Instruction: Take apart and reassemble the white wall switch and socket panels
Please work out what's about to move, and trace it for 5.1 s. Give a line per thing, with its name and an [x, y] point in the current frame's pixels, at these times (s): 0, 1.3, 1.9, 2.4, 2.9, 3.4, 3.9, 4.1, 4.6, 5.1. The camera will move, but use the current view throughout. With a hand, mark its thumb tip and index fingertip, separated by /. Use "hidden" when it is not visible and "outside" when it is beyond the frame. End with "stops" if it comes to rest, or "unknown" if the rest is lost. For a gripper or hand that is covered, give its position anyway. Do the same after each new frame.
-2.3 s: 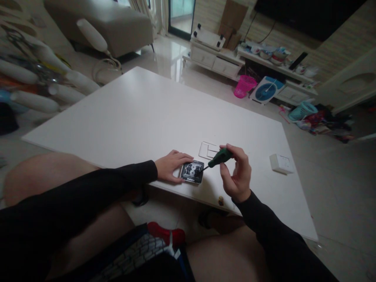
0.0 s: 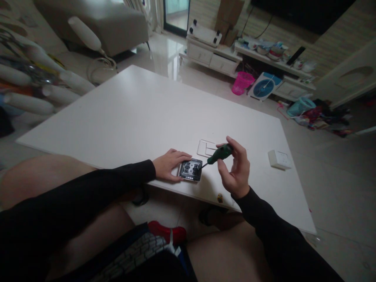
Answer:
green-handled screwdriver: [217, 155] [216, 153] [216, 155] [216, 152] [233, 146] [228, 149] [230, 150] [230, 151] [228, 151] [226, 152]
left hand: [183, 181]/[195, 160] [183, 180]/[194, 160] [183, 180]/[194, 160] [183, 181]/[194, 160] [186, 181]/[191, 157] [184, 167]/[191, 159] [181, 164]/[176, 165] [180, 165]/[180, 166] [182, 168]/[181, 170] [185, 166]/[183, 168]
right hand: [217, 160]/[226, 137] [212, 158]/[229, 143] [211, 161]/[224, 145] [215, 157]/[225, 144] [234, 146]/[248, 139] [229, 148]/[242, 141] [228, 150]/[243, 142] [228, 150]/[243, 142] [225, 152]/[239, 142] [224, 152]/[238, 142]

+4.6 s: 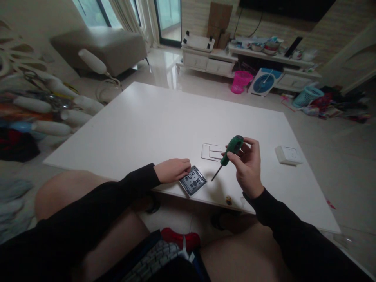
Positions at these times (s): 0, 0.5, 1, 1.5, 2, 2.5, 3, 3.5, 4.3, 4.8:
green-handled screwdriver: [229, 153] [228, 154] [228, 154] [228, 154] [230, 155] [229, 156] [225, 155] [223, 156] [219, 159] [219, 161]
square wall switch panel with exposed dark mechanism: [193, 181] [193, 181] [193, 181] [193, 181] [193, 181] [193, 181] [198, 176] stops
small dark screw: hidden hidden hidden [186, 163] [185, 161] [181, 155] stops
left hand: [187, 173]/[187, 175] [190, 171]/[188, 173] [192, 174]/[189, 175] [188, 166]/[189, 166] [182, 161]/[183, 162] [187, 189]/[199, 169] [200, 188]/[197, 168] stops
right hand: [227, 153]/[239, 142] [225, 154]/[238, 143] [225, 154]/[238, 143] [225, 155]/[238, 144] [227, 155]/[240, 144] [225, 156]/[237, 144] [220, 159]/[233, 146] [217, 161]/[229, 148] [216, 166]/[224, 145] [215, 165]/[223, 147]

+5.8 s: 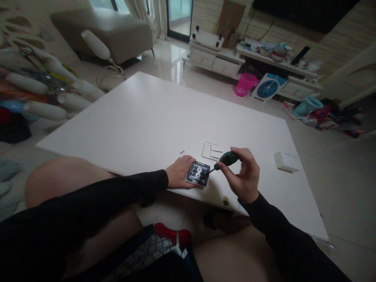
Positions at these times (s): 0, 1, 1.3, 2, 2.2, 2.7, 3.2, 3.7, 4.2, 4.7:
right hand: [220, 164]/[230, 149] [228, 160]/[236, 142] [225, 161]/[232, 146] [226, 163]/[233, 149] [228, 163]/[233, 147] [226, 162]/[231, 147] [230, 161]/[235, 145] [226, 162]/[232, 147] [230, 162]/[235, 144] [228, 162]/[232, 145]

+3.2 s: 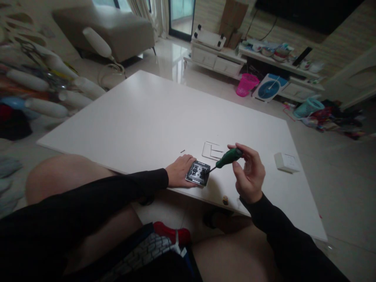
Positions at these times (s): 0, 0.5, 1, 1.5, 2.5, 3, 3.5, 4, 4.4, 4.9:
right hand: [230, 161]/[235, 144] [227, 161]/[233, 147] [230, 161]/[236, 144] [228, 162]/[233, 145] [228, 163]/[238, 140] [223, 162]/[238, 139] [222, 164]/[234, 141] [221, 161]/[233, 144] stops

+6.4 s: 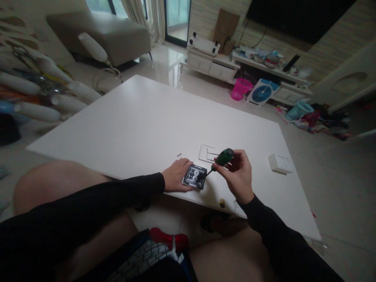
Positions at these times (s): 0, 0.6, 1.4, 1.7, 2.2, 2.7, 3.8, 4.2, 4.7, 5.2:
green-handled screwdriver: [220, 160] [222, 157] [213, 178] [211, 178] [210, 177] [207, 179] stops
right hand: [212, 164]/[227, 156] [216, 163]/[224, 153] [206, 180]/[205, 178] stops

